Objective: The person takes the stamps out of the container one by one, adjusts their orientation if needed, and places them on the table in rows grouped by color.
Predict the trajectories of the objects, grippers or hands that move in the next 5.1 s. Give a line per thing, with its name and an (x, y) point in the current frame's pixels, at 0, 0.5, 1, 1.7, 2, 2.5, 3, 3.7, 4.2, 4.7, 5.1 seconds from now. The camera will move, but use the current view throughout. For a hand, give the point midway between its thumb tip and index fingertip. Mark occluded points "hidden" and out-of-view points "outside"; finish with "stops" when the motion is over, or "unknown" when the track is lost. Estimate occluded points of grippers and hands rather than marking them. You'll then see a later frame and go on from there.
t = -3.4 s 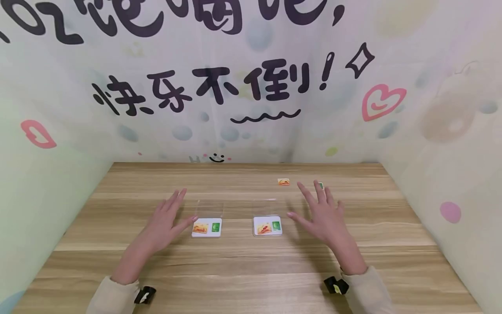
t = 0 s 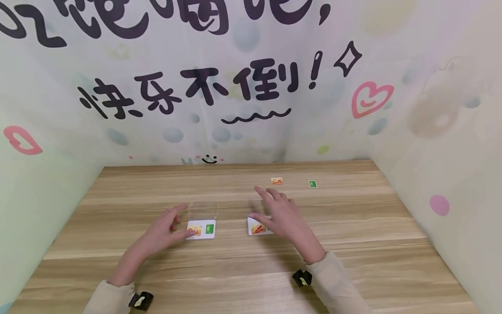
left hand: (191, 220) (193, 222) (194, 223) (194, 225) (193, 226) (194, 229) stops
right hand: (251, 200) (248, 202) (244, 205) (237, 207) (233, 208) (228, 211) (223, 213) (218, 216) (216, 217) (213, 220) (211, 223)

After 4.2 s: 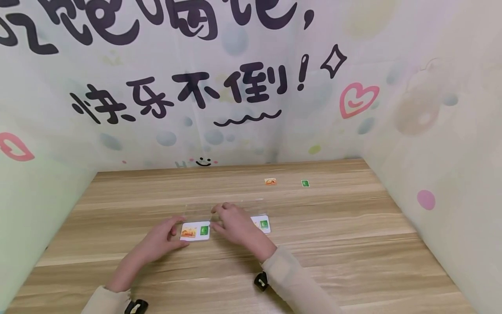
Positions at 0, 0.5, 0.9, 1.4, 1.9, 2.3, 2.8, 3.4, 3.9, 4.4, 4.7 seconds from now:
right hand: (210, 218) (207, 221) (205, 225) (201, 226) (200, 228) (198, 229) (197, 229) (196, 231) stops

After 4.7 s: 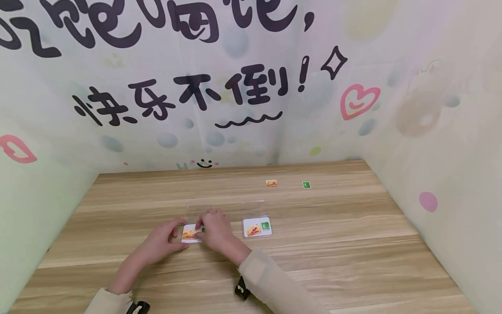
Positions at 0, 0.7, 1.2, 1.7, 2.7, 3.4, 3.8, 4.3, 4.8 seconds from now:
orange postage stamp: (189, 235) (189, 234) (191, 232) (191, 231) (193, 230) (193, 229) (194, 229) (196, 225) (196, 225)
right hand: (195, 234) (196, 231) (197, 228) (197, 226) (198, 226) (198, 226) (198, 225) stops

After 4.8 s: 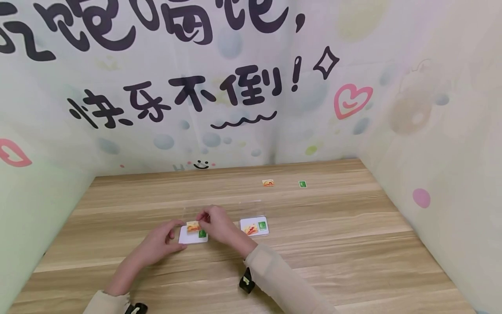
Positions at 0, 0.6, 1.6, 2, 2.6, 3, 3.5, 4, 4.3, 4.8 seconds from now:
orange postage stamp: (193, 226) (194, 225) (196, 222) (198, 221) (196, 221) (198, 219) (200, 216) (204, 214) (206, 212) (211, 208)
right hand: (198, 222) (199, 221) (201, 218) (201, 216) (200, 216) (201, 215) (204, 212) (208, 210) (210, 208) (214, 204)

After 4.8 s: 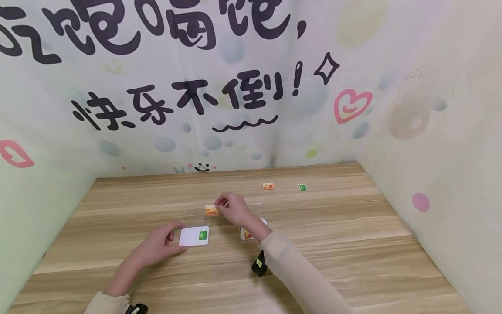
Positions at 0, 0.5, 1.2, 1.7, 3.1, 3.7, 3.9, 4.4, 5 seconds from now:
orange postage stamp: (212, 210) (218, 205) (226, 201) (228, 200) (238, 193) (242, 191) (244, 191) (246, 191) (251, 190)
right hand: (215, 206) (221, 202) (229, 197) (231, 196) (241, 189) (246, 188) (247, 188) (250, 188) (255, 186)

